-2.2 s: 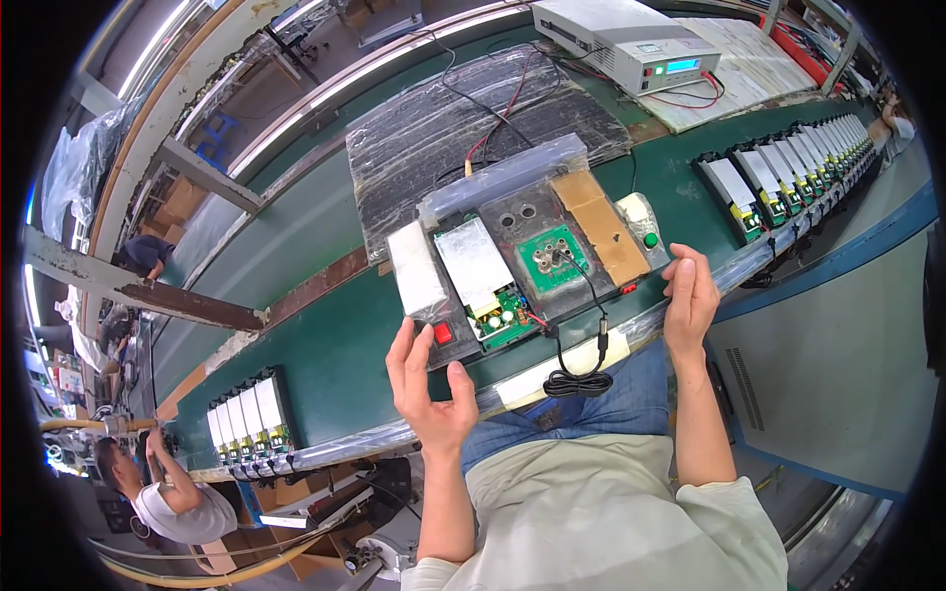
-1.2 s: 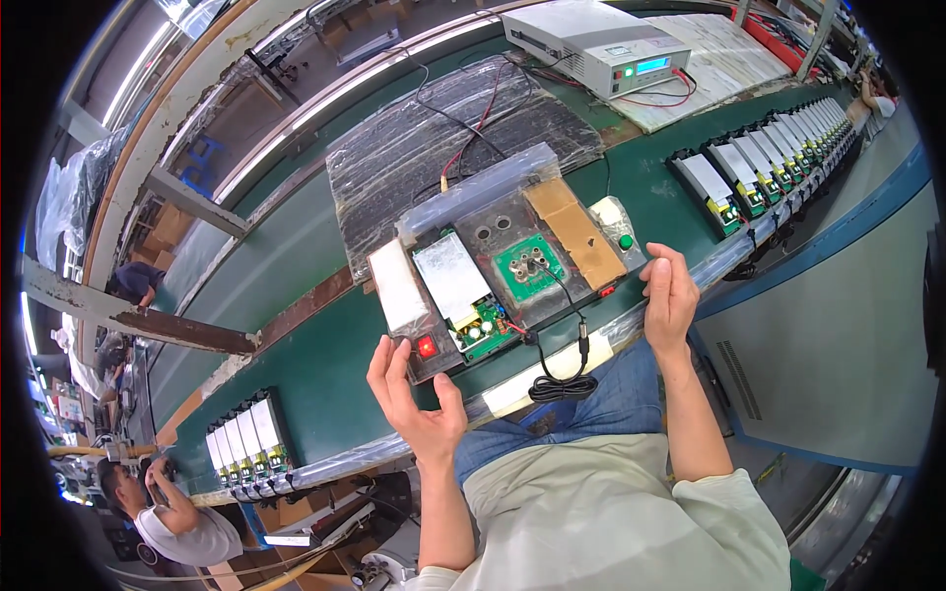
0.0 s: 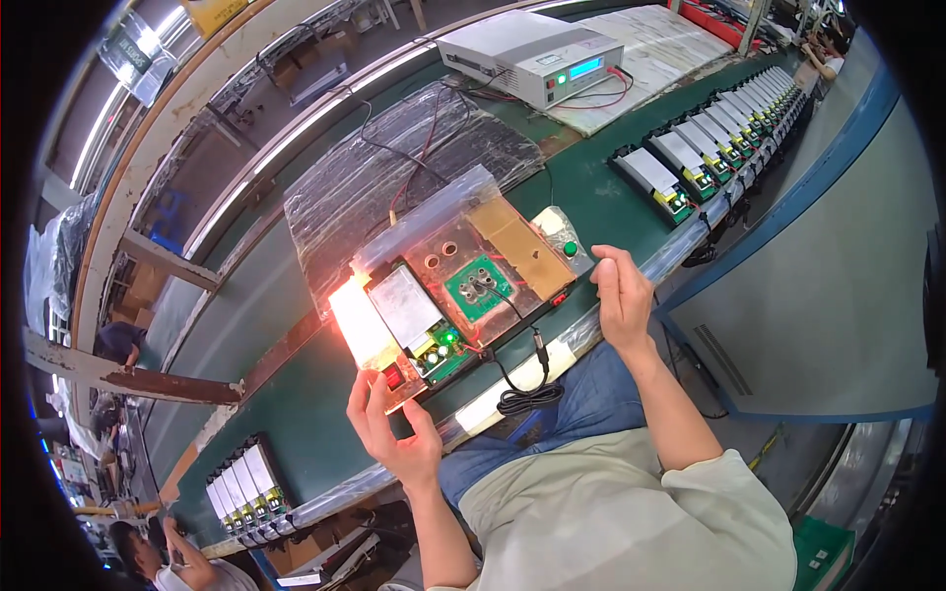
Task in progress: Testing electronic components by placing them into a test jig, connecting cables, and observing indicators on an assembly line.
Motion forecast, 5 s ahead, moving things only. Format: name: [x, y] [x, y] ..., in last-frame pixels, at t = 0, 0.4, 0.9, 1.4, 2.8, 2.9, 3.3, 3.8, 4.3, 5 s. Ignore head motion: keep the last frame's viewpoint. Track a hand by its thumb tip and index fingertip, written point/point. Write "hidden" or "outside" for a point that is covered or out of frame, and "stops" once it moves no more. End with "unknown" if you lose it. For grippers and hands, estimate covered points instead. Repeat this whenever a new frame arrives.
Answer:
power supply board in black case with cord: [415, 319] [415, 319] [415, 319] [415, 319] [419, 334] [416, 339] [625, 219] [627, 199] [645, 174] hidden
left hand: [405, 406]/[379, 375] [404, 406]/[384, 373] [403, 403]/[392, 376] [556, 376]/[531, 345] [395, 390]/[372, 367] [393, 391]/[371, 369] [391, 394]/[371, 373] [385, 397]/[362, 378] [379, 404]/[357, 386] [389, 402]/[368, 382]
right hand: [605, 260]/[595, 251] [606, 259]/[595, 249] [617, 261]/[605, 253] [538, 337]/[538, 322] [438, 386]/[425, 325] [445, 391]/[433, 325] [637, 276]/[652, 215] [627, 234]/[639, 198] [645, 202]/[659, 166] [617, 233]/[617, 206]

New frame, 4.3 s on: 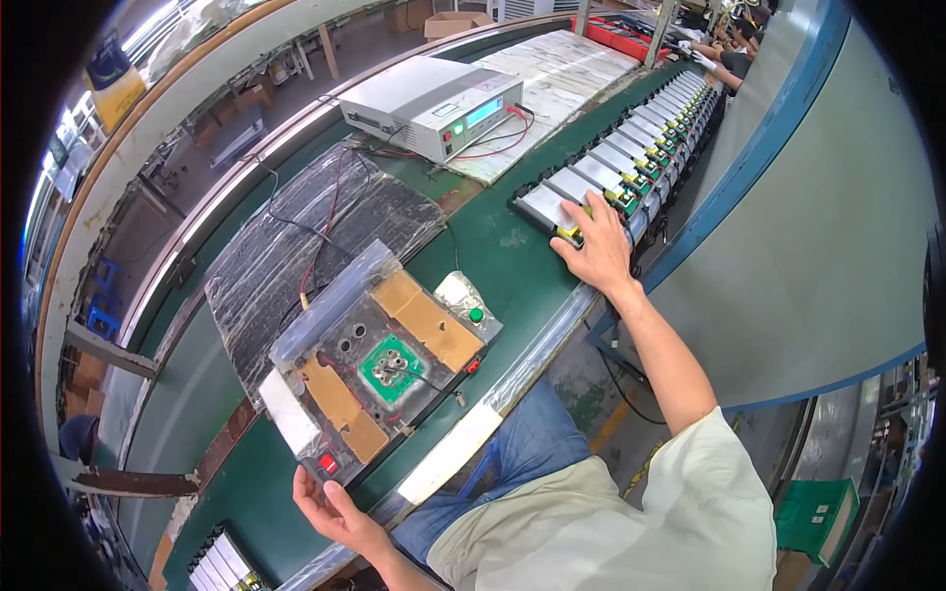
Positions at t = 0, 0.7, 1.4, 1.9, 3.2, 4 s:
power supply board in black case with cord: [236, 561] [236, 561] [250, 533] [289, 495] [333, 409] [333, 409]
left hand: [325, 485]/[301, 469] [333, 481]/[310, 464] [280, 540]/[246, 553] [316, 508]/[273, 476] [380, 466]/[305, 427] [386, 449]/[302, 442]
right hand: [557, 242]/[567, 202] [531, 278]/[528, 251] [545, 256]/[546, 244] [543, 262]/[543, 251] [500, 259]/[496, 244] [313, 336]/[321, 315]

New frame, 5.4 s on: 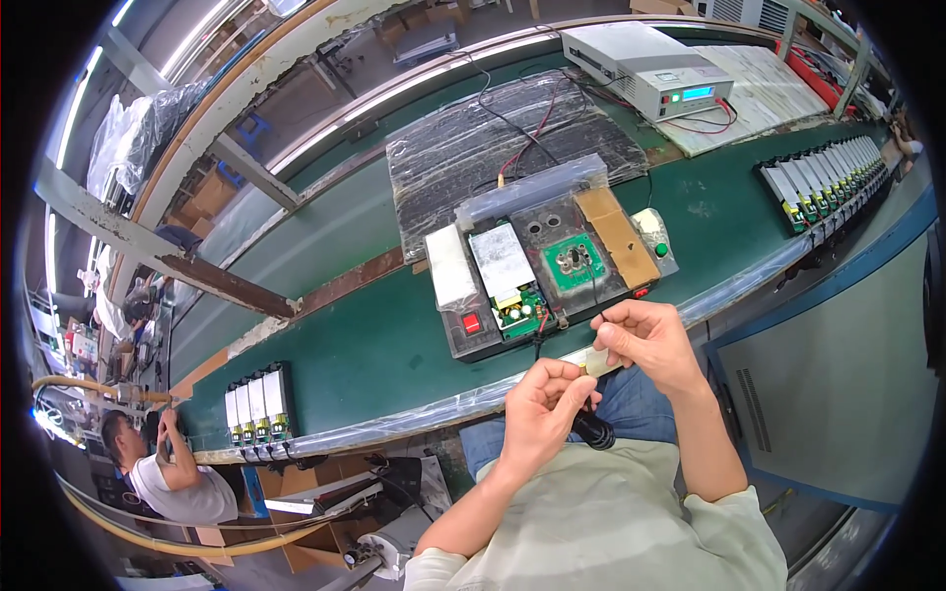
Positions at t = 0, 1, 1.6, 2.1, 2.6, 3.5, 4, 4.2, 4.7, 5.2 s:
short black adapter cable: [596, 288] [605, 285] hidden hidden hidden [622, 260] [610, 248] [599, 251] [624, 241] [606, 257]
left hand: [587, 384]/[584, 373] [616, 341]/[607, 338] [496, 374]/[498, 367] [409, 348]/[402, 336] [420, 340]/[419, 330] [428, 341]/[432, 333] unknown
right hand: [600, 329]/[595, 323] [607, 317]/[607, 322] [652, 331]/[655, 324] [620, 376]/[624, 348] [612, 361]/[608, 344] [620, 246]/[617, 245] [590, 244]/[584, 235] [593, 251]/[580, 243] [664, 234]/[657, 203] [586, 252]/[586, 237]

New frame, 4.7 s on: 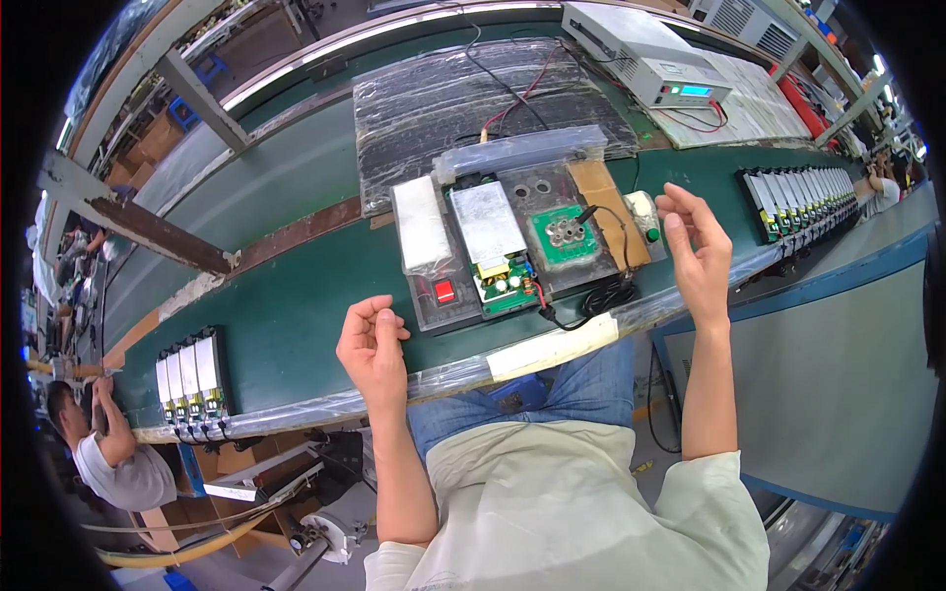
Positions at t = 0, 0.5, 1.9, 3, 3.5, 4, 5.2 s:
short black adapter cable: [616, 220] [595, 233] [633, 220] [591, 237] [604, 242] stops
left hand: [384, 307]/[387, 299] [383, 308]/[386, 300] [386, 307]/[389, 298] [390, 309]/[394, 300] [390, 309]/[393, 300] [402, 293]/[406, 291] [408, 320]/[395, 303]
right hand: [660, 220]/[658, 188] [579, 226]/[581, 210] [621, 226]/[618, 208] [587, 258]/[587, 224] [659, 226]/[664, 192] [697, 218]/[697, 200] [707, 252]/[696, 237]

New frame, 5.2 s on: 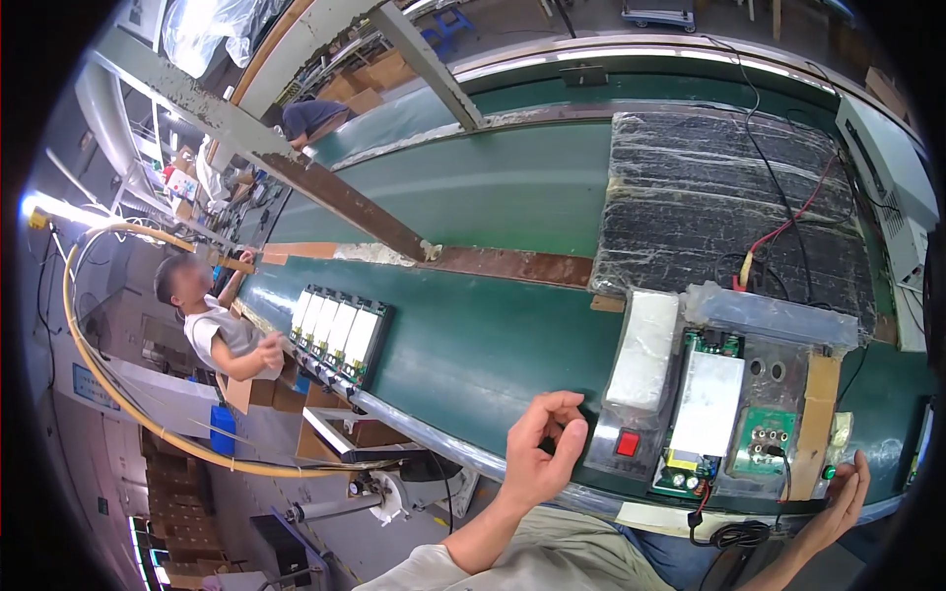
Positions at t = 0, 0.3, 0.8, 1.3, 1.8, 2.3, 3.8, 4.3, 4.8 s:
left hand: [580, 421]/[577, 397] [582, 410]/[577, 388] [604, 411]/[595, 380] [629, 456]/[634, 420] [606, 454]/[621, 421] [593, 440]/[596, 394] [596, 442]/[596, 400] [593, 441]/[594, 401] [601, 448]/[616, 418]
right hand: [857, 476]/[860, 452] [857, 458]/[860, 436] [863, 442]/[864, 428] [849, 443]/[854, 425] [823, 461]/[826, 452] stops

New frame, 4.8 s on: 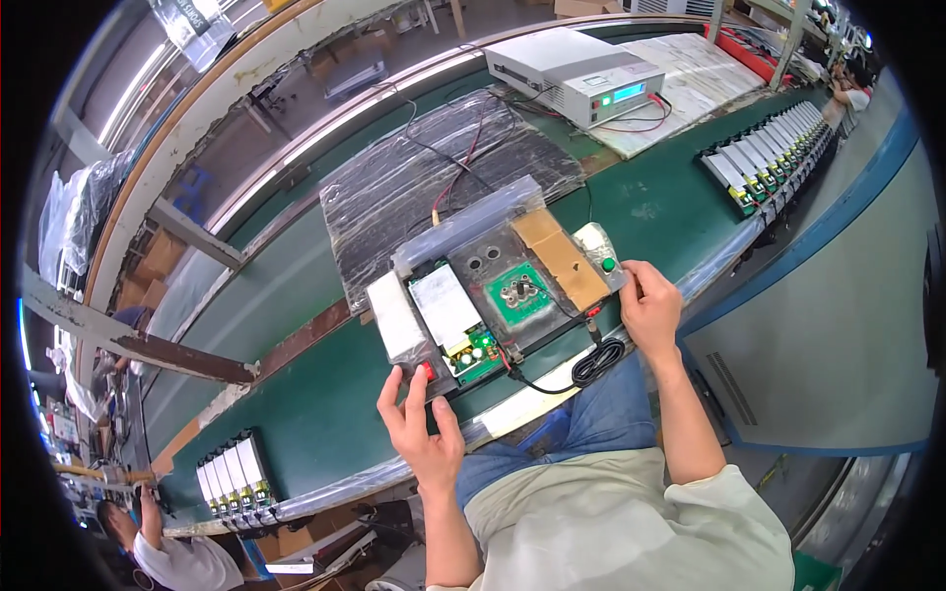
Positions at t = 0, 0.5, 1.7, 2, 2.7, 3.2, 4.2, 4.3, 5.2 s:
power supply board in black case with cord: [452, 321] [452, 321] [452, 321] [452, 321] [452, 321] [454, 334] [640, 271] [650, 263] [716, 195]
left hand: [433, 402]/[416, 372] [429, 403]/[414, 377] [583, 371]/[585, 364] [600, 417]/[594, 376] [408, 392]/[382, 369] [411, 390]/[395, 367] [403, 392]/[390, 370] [402, 393]/[390, 371] [416, 395]/[397, 373]
right hand: [627, 272]/[624, 268] [627, 272]/[623, 266] [565, 339]/[565, 332] [573, 336]/[571, 321] [449, 381]/[456, 301] [461, 386]/[479, 312] [621, 332]/[670, 282] [635, 321]/[676, 280] [725, 221]/[729, 201]

